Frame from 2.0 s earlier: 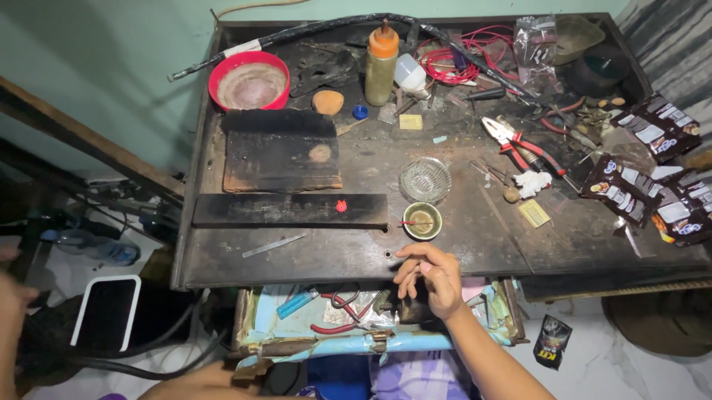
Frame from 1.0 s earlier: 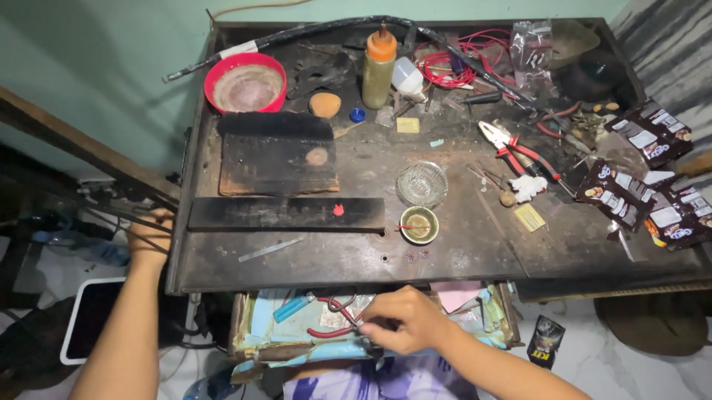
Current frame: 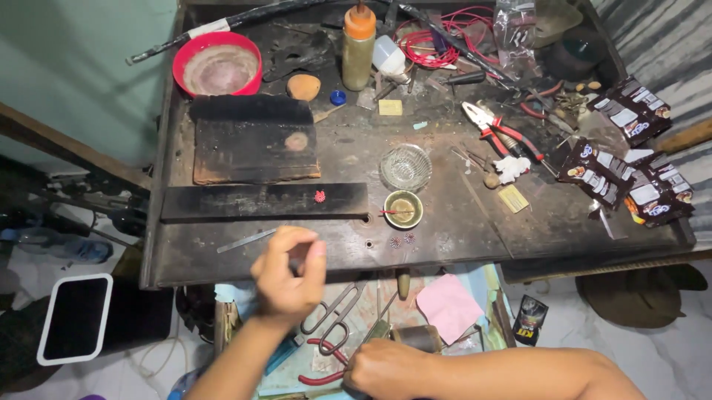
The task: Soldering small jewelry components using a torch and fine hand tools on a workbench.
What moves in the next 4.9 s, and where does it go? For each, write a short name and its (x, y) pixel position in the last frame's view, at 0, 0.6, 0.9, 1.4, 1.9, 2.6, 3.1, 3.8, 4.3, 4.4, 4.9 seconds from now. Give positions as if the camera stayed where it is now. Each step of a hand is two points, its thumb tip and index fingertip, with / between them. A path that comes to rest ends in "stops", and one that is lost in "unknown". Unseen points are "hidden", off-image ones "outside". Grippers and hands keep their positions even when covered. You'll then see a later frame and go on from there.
left hand: (316, 245)/(314, 240) (356, 283)/(349, 274) (341, 270)/(336, 261) (334, 268)/(323, 257) (288, 244)/(291, 243) (252, 238)/(255, 240) (263, 244)/(251, 243) (284, 237)/(288, 222) (285, 240)/(276, 228) (287, 242)/(278, 236) (227, 261)/(222, 260)
right hand: (363, 386)/(368, 381) (325, 358)/(350, 355) (344, 318)/(370, 321) (432, 244)/(393, 269) (478, 214)/(440, 214) (456, 208)/(440, 203) (439, 211)/(434, 204) (437, 212)/(434, 205) (435, 213)/(433, 208) (431, 217)/(430, 212) (405, 239)/(410, 236)

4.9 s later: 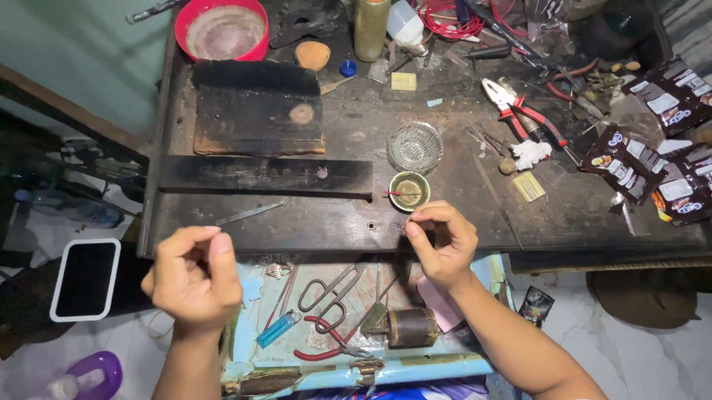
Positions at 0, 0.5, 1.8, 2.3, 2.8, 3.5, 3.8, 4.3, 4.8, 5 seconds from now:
metal tweezers: (249, 213) (251, 214) (283, 181) (286, 184) (293, 185) (323, 184) (322, 185) (313, 192) (316, 199) (316, 197)
small flower-shaped jewelry piece: (322, 172) (322, 172) (322, 172) (322, 172) (325, 172) (355, 184) (353, 186) (351, 196) (355, 203) (357, 203)
left hand: (221, 233)/(216, 231) (249, 221)/(246, 211) (285, 194)/(291, 193) (288, 192)/(293, 196) (294, 195)/(298, 201) (314, 207)/(315, 200) (307, 214)/(316, 203) (299, 206)/(303, 208) (302, 213)/(306, 214) (302, 212)/(306, 212)
right hand: (410, 222)/(415, 219) (411, 219)/(415, 218) (422, 210)/(424, 208) (422, 210)/(425, 209) (421, 209)/(425, 209) (441, 204)/(440, 203) stops

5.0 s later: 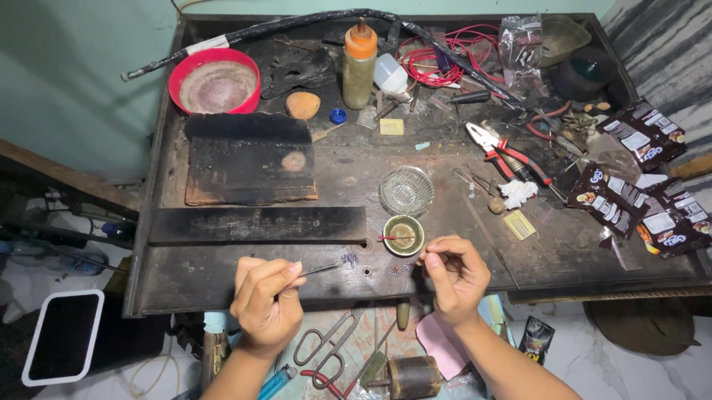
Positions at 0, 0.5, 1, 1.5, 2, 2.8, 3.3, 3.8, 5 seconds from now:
metal tweezers: (311, 272) (314, 271) (326, 278) (315, 267) (312, 265) (320, 250) (313, 248) (323, 265) (309, 258)
small flower-shaped jewelry piece: (349, 259) (349, 259) (363, 261) (352, 264) (345, 265) (353, 240) (345, 233) (359, 259) (345, 245)
left hand: (296, 270)/(299, 270) (299, 270)/(302, 270) (313, 275)/(313, 274) (303, 268)/(306, 269) (301, 267)/(306, 265) (309, 258)/(311, 255) (307, 252)/(310, 249) (321, 264)/(324, 267) (308, 257)/(310, 257)
right hand: (432, 255)/(430, 253) (433, 253)/(432, 253) (433, 254)/(431, 254) (432, 254)/(431, 254) (432, 254)/(430, 254) (436, 249)/(432, 249) (496, 234)/(482, 222) (480, 235)/(465, 229) (456, 249)/(446, 238)

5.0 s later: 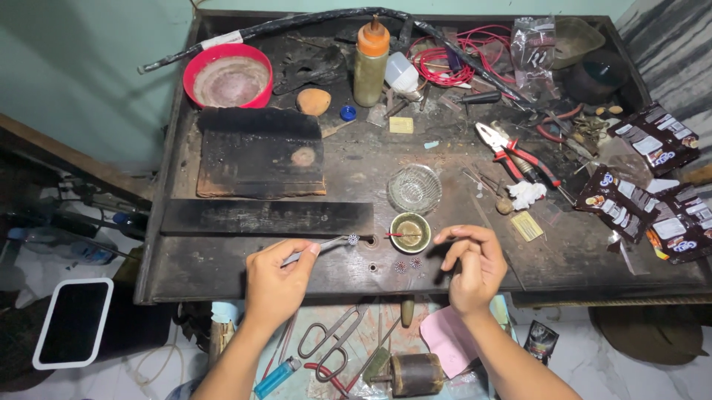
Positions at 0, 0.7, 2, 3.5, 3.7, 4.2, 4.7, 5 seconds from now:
metal tweezers: (316, 250) (317, 247) (311, 245) (308, 240) (307, 241) (307, 241) (298, 234) (246, 132)
small flower-shaped jewelry piece: (352, 239) (352, 238) (347, 233) (341, 229) (342, 229) (340, 228) (334, 221) (279, 118)
left hand: (315, 249)/(317, 249) (314, 247)/(316, 248) (307, 244)/(310, 245) (304, 242)/(306, 245) (303, 241)/(306, 244) (303, 242)/(306, 244) (297, 234)/(299, 236) (243, 131)/(245, 141)

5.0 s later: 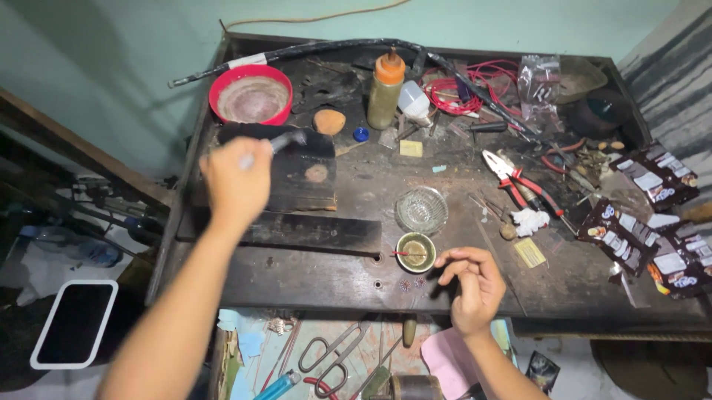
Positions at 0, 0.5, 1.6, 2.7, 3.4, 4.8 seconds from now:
metal tweezers: (268, 148) (243, 101) hidden (286, 149) (322, 208) (359, 292)
small flower-shaped jewelry piece: (299, 137) (255, 105) hidden (315, 120) (350, 201) (424, 295)
left hand: (266, 147)/(266, 156) (237, 102)/(229, 99) (217, 71)/(217, 86) (283, 151)/(284, 162) (326, 198)/(322, 210) (357, 296)/(356, 300)
right hand: (465, 265)/(453, 256) (459, 266)/(447, 260) (456, 268)/(441, 261) (451, 268)/(440, 263) (439, 271)/(442, 260) (422, 303)/(431, 290)

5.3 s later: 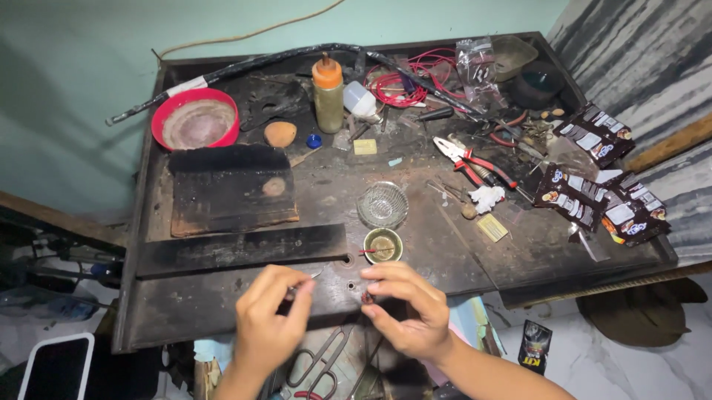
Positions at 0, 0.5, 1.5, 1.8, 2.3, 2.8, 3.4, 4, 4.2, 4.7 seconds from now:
metal tweezers: (303, 282) (287, 290) stops
small flower-shaped jewelry piece: (367, 298) (358, 301) (351, 309) (358, 309) (363, 311) (363, 310) (364, 310) (372, 300) (366, 303) (364, 307)
left hand: (307, 285)/(309, 282) (345, 309)/(347, 300) (343, 307)/(345, 315) (351, 309)/(350, 318) (354, 311)/(354, 316) (355, 309)/(355, 314) (356, 310)/(357, 314) (346, 304)/(348, 307) (351, 305)/(351, 311) (357, 312)/(356, 314)
right hand: (366, 308)/(370, 292) (356, 308)/(367, 292) (352, 316)/(354, 303) (358, 319)/(362, 309) (361, 319)/(366, 310) (362, 318)/(367, 309) (363, 318)/(368, 311) (369, 308)/(374, 297) (366, 306)/(367, 298) (368, 310)/(368, 307)

